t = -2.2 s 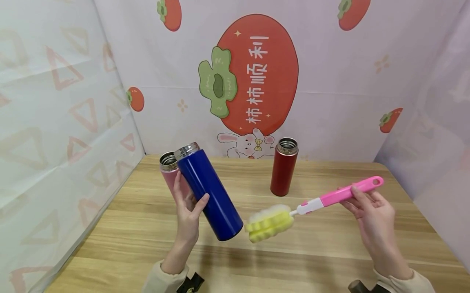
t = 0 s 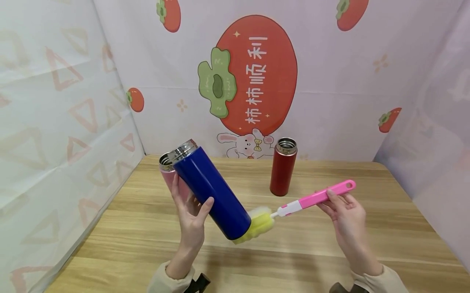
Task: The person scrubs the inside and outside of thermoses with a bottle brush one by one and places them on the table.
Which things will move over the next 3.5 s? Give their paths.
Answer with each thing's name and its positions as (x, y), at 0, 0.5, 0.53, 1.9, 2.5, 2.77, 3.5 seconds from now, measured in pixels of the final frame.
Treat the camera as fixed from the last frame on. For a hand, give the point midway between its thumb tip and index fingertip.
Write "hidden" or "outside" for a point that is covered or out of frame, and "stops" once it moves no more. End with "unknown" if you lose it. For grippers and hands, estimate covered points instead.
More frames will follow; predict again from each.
blue thermos: (211, 190) (208, 187) (208, 187) (218, 186) (215, 179) (214, 179) (211, 177)
pink-handled bottle brush with yellow sponge: (295, 207) (293, 214) (294, 213) (329, 207) (343, 213) stops
left hand: (192, 187) (192, 185) (192, 185) (213, 185) (213, 175) (211, 174) (208, 174)
right hand: (332, 194) (333, 196) (335, 196) (368, 195) (385, 202) stops

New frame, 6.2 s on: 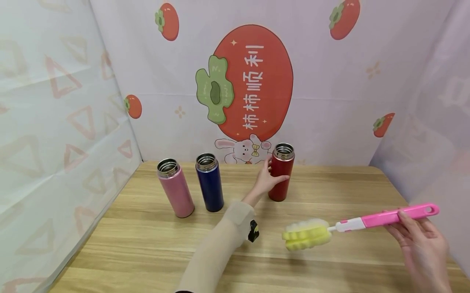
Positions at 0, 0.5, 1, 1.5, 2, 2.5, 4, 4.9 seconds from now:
red thermos: (281, 173) (278, 177) (271, 191) (264, 205) (260, 218) (258, 225) stops
pink-handled bottle brush with yellow sponge: (361, 222) (362, 221) (364, 218) (363, 213) (363, 199) (366, 174) (273, 145) (261, 171)
left hand: (281, 165) (279, 169) (272, 183) (265, 198) (261, 213) (259, 220) stops
right hand: (404, 212) (405, 212) (409, 208) (410, 201) (412, 186) (415, 162) (278, 101) (258, 140)

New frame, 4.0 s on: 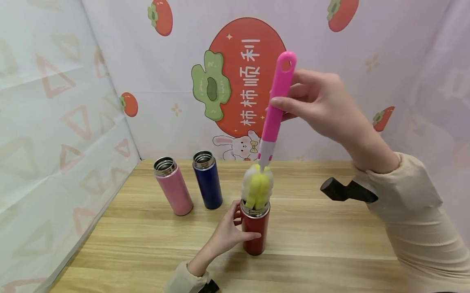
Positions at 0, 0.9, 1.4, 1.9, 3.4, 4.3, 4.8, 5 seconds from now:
red thermos: (255, 225) (256, 225) (255, 225) (256, 225) (225, 205) (219, 204) (218, 206) (216, 206)
pink-handled bottle brush with yellow sponge: (269, 142) (257, 169) (255, 186) (254, 202) (276, 189) (293, 186) stops
left hand: (255, 218) (255, 218) (255, 218) (255, 217) (235, 205) (230, 203) stops
right hand: (273, 97) (254, 137) (248, 163) (246, 183) (312, 176) (332, 175) (334, 176) (330, 176)

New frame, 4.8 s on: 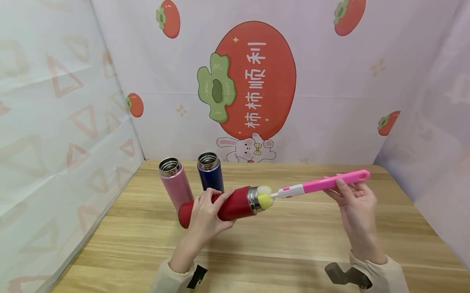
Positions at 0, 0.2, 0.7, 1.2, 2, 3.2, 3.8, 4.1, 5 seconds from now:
pink-handled bottle brush with yellow sponge: (300, 189) (296, 189) (282, 195) (269, 201) (282, 194) (300, 190) (291, 192) (272, 199) (269, 200)
left hand: (234, 206) (234, 206) (237, 207) (241, 210) (237, 206) (235, 206) (235, 207) (241, 211) (243, 210)
right hand: (339, 179) (335, 180) (320, 189) (294, 197) (322, 186) (339, 179) (328, 183) (305, 193) (301, 194)

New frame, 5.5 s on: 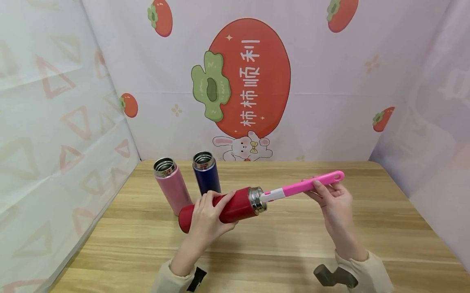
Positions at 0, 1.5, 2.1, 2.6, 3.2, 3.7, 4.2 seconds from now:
pink-handled bottle brush with yellow sponge: (281, 193) (295, 189) (278, 194) (266, 200) (269, 197) (283, 192) (294, 189)
right hand: (318, 182) (332, 175) (310, 184) (291, 194) (305, 188) (323, 183) (333, 178)

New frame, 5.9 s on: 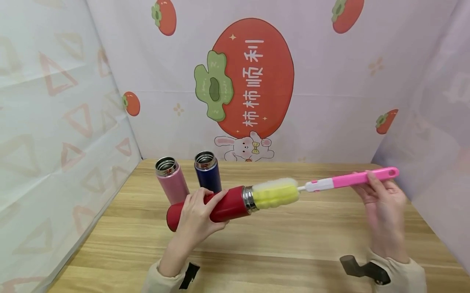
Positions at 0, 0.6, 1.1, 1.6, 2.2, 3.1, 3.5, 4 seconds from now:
pink-handled bottle brush with yellow sponge: (328, 183) (336, 181) (321, 179) (317, 177) (319, 187) (319, 193) (322, 188) (327, 180)
right hand: (374, 175) (380, 173) (364, 173) (360, 173) (361, 174) (358, 175) (362, 174) (371, 172)

